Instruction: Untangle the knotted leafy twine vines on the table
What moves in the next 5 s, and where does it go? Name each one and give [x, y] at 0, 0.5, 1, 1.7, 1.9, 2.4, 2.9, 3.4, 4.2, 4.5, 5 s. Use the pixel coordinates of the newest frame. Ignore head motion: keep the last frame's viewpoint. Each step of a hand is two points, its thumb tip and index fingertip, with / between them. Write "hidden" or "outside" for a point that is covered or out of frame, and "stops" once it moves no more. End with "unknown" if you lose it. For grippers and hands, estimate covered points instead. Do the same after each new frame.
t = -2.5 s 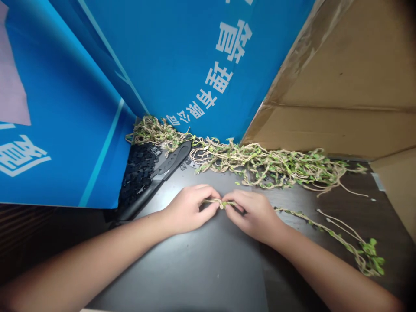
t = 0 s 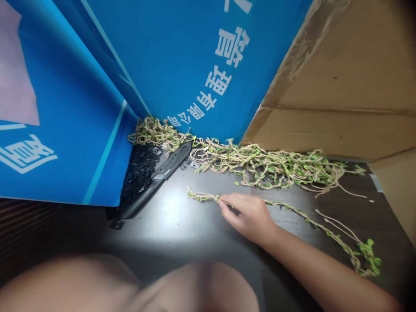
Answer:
leafy twine vine: [290, 206] [290, 206] [293, 207] [291, 208] [291, 210] [290, 210] [284, 208] [284, 210] stops
right hand: [222, 204]/[218, 205] [222, 203]/[218, 205] [224, 205]/[222, 207] [230, 199]/[232, 200] [233, 196]/[233, 197] [232, 195]/[229, 196] [226, 203]/[227, 205] [226, 207]/[228, 208] [228, 203]/[227, 203] [229, 204]/[228, 206] [226, 203]/[228, 206]

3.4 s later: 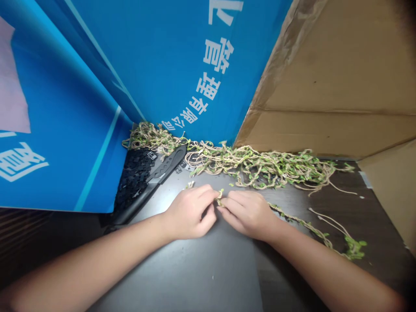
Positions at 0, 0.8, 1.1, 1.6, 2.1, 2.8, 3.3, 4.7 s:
left hand: [213, 206]/[219, 203] [218, 210]/[214, 214] [219, 211]/[216, 212] [215, 206]/[217, 204] [215, 204]/[216, 205] [218, 203]/[222, 201] [216, 198]/[220, 195] [217, 197]/[218, 196]
right hand: [222, 208]/[224, 210] [224, 205]/[223, 205] [224, 205]/[224, 208] [222, 205]/[224, 208] [222, 205]/[224, 209] [224, 202]/[226, 207] [228, 196]/[222, 195] [224, 201]/[223, 202]

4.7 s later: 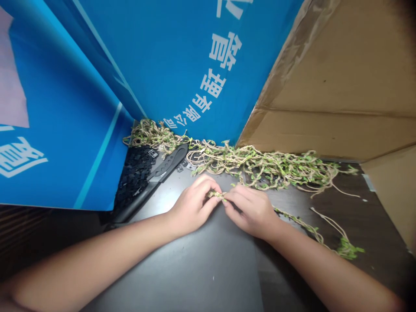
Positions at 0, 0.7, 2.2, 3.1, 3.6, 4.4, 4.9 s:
leafy twine vine: [280, 211] [279, 214] [274, 213] [275, 213] [272, 211] [271, 211] [269, 207]
left hand: [219, 197]/[220, 196] [226, 205]/[223, 205] [214, 204]/[217, 200] [215, 201]/[214, 203] [216, 204]/[215, 205] [214, 201]/[214, 201] [213, 199]/[213, 201]
right hand: [226, 201]/[225, 202] [230, 200]/[228, 199] [226, 207]/[225, 208] [224, 203]/[225, 199] [228, 209]/[230, 210] [226, 205]/[228, 205] [225, 207]/[226, 209]

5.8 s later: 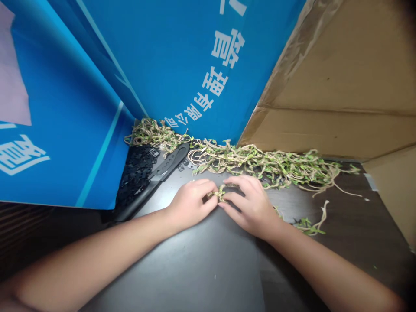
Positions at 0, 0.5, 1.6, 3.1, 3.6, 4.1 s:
leafy twine vine: [270, 206] [273, 208] [262, 199] [261, 199] [260, 201] [256, 202]
left hand: [214, 196]/[215, 199] [216, 198]/[220, 198] [222, 204]/[219, 207] [221, 207]/[216, 211] [221, 207]/[217, 210] [221, 206]/[219, 209]
right hand: [224, 202]/[227, 201] [229, 203]/[226, 207] [231, 209]/[229, 213] [236, 214]/[229, 215] [231, 211]/[228, 212] [234, 213]/[228, 210]

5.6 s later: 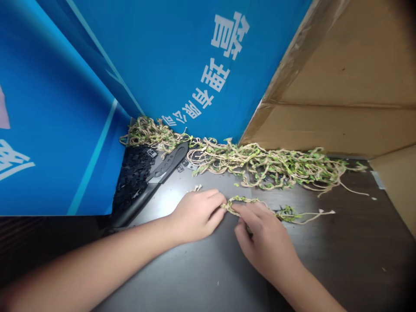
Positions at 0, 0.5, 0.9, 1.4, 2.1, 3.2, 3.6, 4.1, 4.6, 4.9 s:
leafy twine vine: [252, 200] [250, 198] [248, 198] [247, 196] [244, 199] [239, 199] [238, 198] [234, 203] [233, 205] [232, 207]
right hand: [244, 220]/[231, 209] [235, 215]/[231, 214] [242, 218]/[230, 208] [237, 216]/[230, 214] [241, 219]/[229, 207] [242, 220]/[231, 208] [242, 217]/[231, 210] [235, 218]/[232, 214] [243, 221]/[230, 209] [235, 218]/[230, 216]

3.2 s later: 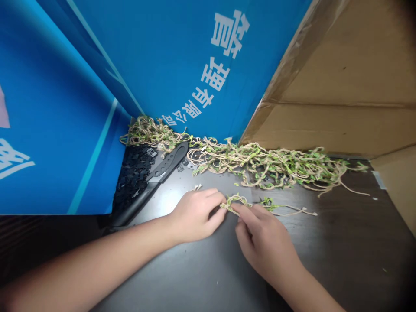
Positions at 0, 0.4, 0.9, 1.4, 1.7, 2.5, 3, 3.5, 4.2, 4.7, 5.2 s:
leafy twine vine: [239, 198] [238, 198] [234, 203] [233, 205] [231, 207] stops
left hand: [223, 208]/[223, 209] [222, 208]/[224, 208] [222, 209]/[223, 210] [222, 208]/[222, 208] [222, 210]/[221, 212] [222, 210]/[221, 213] [224, 212]/[222, 214] [223, 212]/[220, 215] stops
right hand: [242, 219]/[230, 208] [241, 217]/[231, 209] [235, 218]/[232, 214] [243, 221]/[230, 209] [235, 217]/[230, 216] [233, 222]/[228, 211] [243, 223]/[231, 213] [237, 217]/[232, 217] [237, 219]/[231, 217] [239, 221]/[230, 215] [246, 223]/[235, 213]

